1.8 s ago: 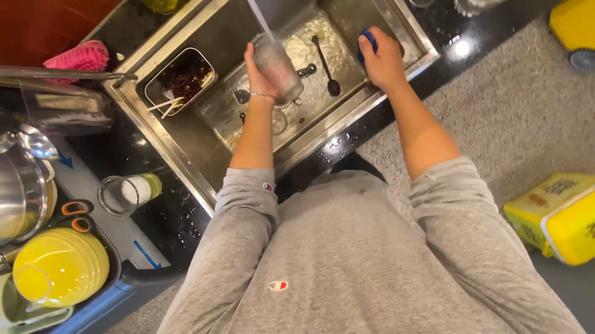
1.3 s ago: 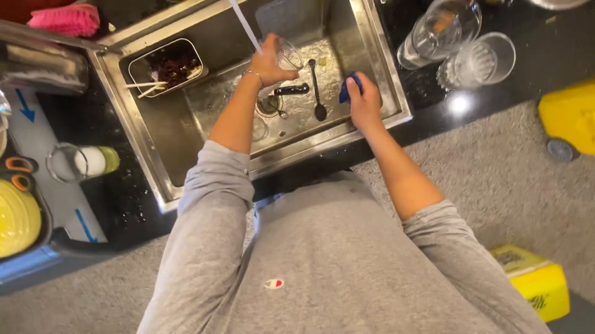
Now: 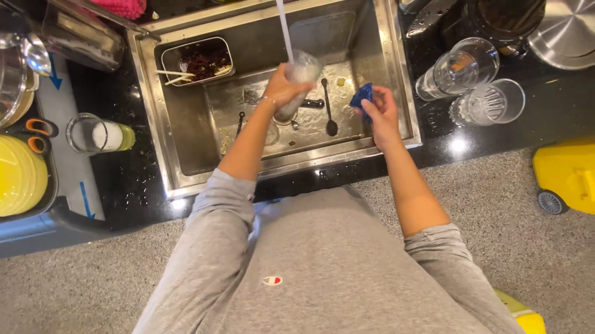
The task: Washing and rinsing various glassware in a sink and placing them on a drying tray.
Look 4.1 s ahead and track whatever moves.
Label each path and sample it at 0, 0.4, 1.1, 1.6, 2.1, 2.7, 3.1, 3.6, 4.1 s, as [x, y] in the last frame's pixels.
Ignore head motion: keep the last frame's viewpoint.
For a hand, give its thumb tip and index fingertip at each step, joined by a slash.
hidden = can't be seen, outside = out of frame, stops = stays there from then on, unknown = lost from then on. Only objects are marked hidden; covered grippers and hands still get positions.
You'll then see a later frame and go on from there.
tall textured drinking glass: [297, 83] [278, 96] [297, 110] [300, 111] [283, 97] [300, 98] [290, 121] [285, 112] [176, 174]
blue scrubbing cloth: [363, 96] [354, 104] [299, 117] [272, 91] [300, 112] [295, 116] [309, 118] [317, 93] [188, 122]
left hand: [310, 82]/[294, 69] [281, 115]/[275, 82] [287, 89]/[290, 86] [285, 83]/[284, 82] [255, 80]/[252, 74] [268, 77]/[278, 83] [285, 114]/[303, 125] [292, 135]/[276, 108] [204, 171]/[162, 166]
right hand: [365, 101]/[370, 88] [370, 90]/[357, 91] [318, 115]/[308, 109] [294, 121]/[284, 103] [334, 95]/[315, 104] [293, 128]/[299, 110] [299, 108]/[308, 112] [333, 67]/[327, 78] [189, 108]/[193, 100]

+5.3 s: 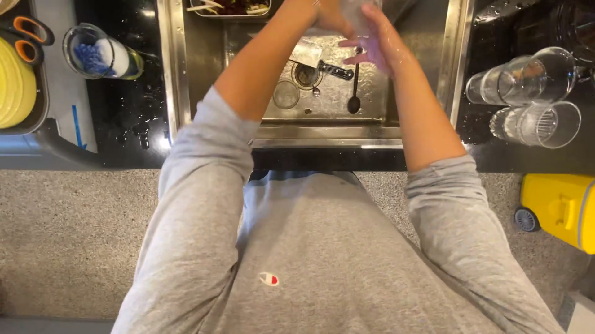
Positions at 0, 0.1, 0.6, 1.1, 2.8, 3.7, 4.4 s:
tall textured drinking glass: [355, 17] [374, 12] [317, 33] [330, 36] [332, 38] [356, 23] [329, 28]
left hand: [351, 42]/[342, 7] [359, 39]/[354, 8] [329, 36]/[330, 29] [345, 46]/[331, 14] [353, 35]/[336, 6] outside [304, 27]/[315, 47]
right hand: [370, 2]/[353, 6] outside/[376, 0] outside [328, 2]/outside [314, 1]/outside [394, 4]/outside [334, 9]/[339, 18]

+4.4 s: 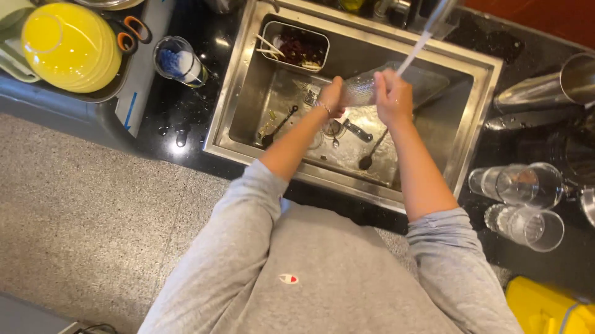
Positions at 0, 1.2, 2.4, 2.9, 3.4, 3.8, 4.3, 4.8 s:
tall textured drinking glass: [364, 89] [364, 101] [287, 99] [313, 93] [290, 96] [290, 95] [306, 94] [299, 87]
short smooth clear glass: [315, 140] [315, 140] [345, 110] [366, 107] [366, 89] [351, 100] [377, 80] [379, 73]
left hand: [343, 84]/[348, 101] [364, 120]/[356, 94] [281, 94]/[298, 106] [308, 85]/[325, 103] [281, 88]/[300, 98] [281, 90]/[301, 97] [299, 88]/[316, 93] [280, 85]/[307, 78]
right hand: [373, 75]/[375, 83] [363, 85]/[373, 86] [340, 113]/[359, 91] [363, 113]/[375, 98] [390, 82]/[372, 85] [347, 80]/[349, 78] [368, 84]/[379, 65] [379, 71]/[384, 68]

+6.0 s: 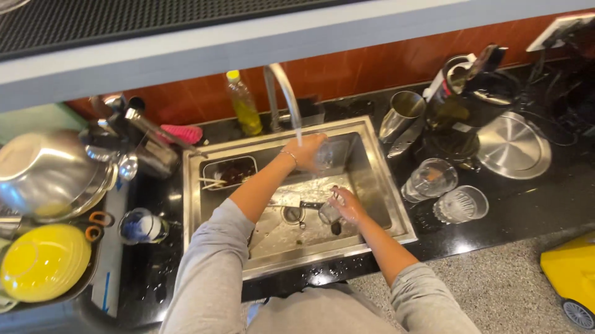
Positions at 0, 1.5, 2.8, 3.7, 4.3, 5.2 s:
tall textured drinking glass: [319, 154] [293, 172] [241, 230] stops
short smooth clear glass: [331, 212] [324, 228] [309, 185] [291, 194] [308, 183] [292, 188]
left hand: [322, 172]/[327, 137] [272, 155]/[297, 158] [229, 224]/[237, 208] [231, 221]/[236, 208] stops
right hand: [328, 200]/[330, 189] [318, 216]/[320, 206] [325, 176]/[308, 177] [299, 178]/[298, 190] [303, 200]/[308, 197] [291, 201]/[291, 200]

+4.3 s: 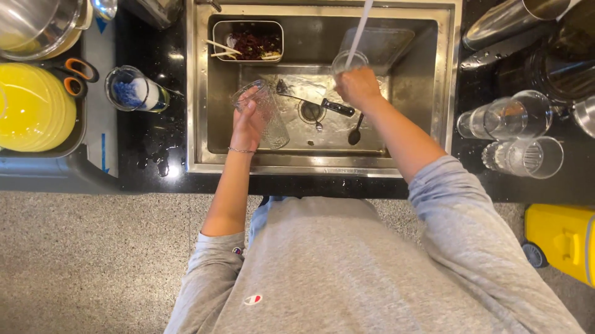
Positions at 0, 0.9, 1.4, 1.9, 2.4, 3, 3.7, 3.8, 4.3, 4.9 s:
tall textured drinking glass: [263, 113] [265, 114] [312, 94] [385, 45] [371, 40] [340, 68] [360, 43] [351, 48] [299, 28] [334, 9]
short smooth clear glass: [351, 69] [330, 73] [358, 104] [371, 118] [367, 115] [362, 113] [360, 101] [355, 95] [337, 61] [332, 95]
left hand: [253, 104]/[256, 88] [256, 105]/[256, 87] [318, 109]/[313, 66] [379, 75]/[390, 21] [377, 67]/[375, 6] [361, 65]/[350, 21] [378, 47]/outside [362, 52]/[360, 10] [295, 9]/outside outside
right hand: [337, 90]/[345, 88] [324, 89]/[324, 88] [347, 110]/[348, 107] [364, 122]/[363, 118] [356, 122]/[357, 117] [351, 123]/[352, 119] [348, 112]/[348, 111] [344, 103]/[348, 99] [325, 72]/[332, 67] [336, 88]/[334, 90]

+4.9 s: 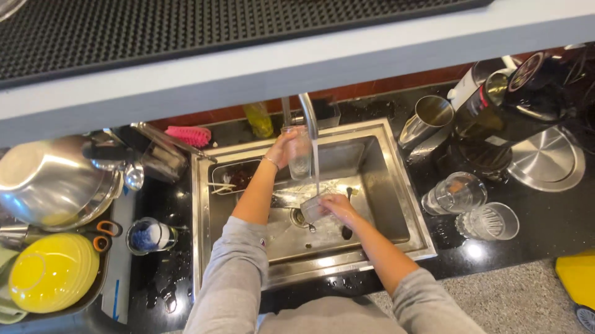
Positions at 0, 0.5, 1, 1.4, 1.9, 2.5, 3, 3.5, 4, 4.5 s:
tall textured drinking glass: [298, 152] [305, 147] [308, 137] [313, 162] [306, 215] [269, 230] [254, 236] [244, 235] [226, 224] [235, 219]
short smooth clear glass: [316, 208] [348, 186] [358, 195] [364, 196] [364, 194] [338, 202] [331, 204] [314, 197] [319, 184] [310, 189]
left hand: [295, 132]/[305, 127] [300, 124]/[309, 121] [297, 113]/[310, 112] [292, 141]/[316, 142] [282, 199]/[307, 200] [249, 220]/[274, 217] [238, 236]/[264, 234] [236, 244]/[250, 242] [230, 242]/[208, 230] [243, 234]/[232, 213]
right hand: [318, 202]/[318, 204] [365, 177]/[345, 174] [378, 188]/[362, 181] [382, 200]/[364, 193] [363, 207]/[359, 185] [342, 205]/[353, 185] [338, 212]/[349, 188] [317, 215]/[335, 186] [326, 199]/[338, 182] [318, 204]/[320, 180]

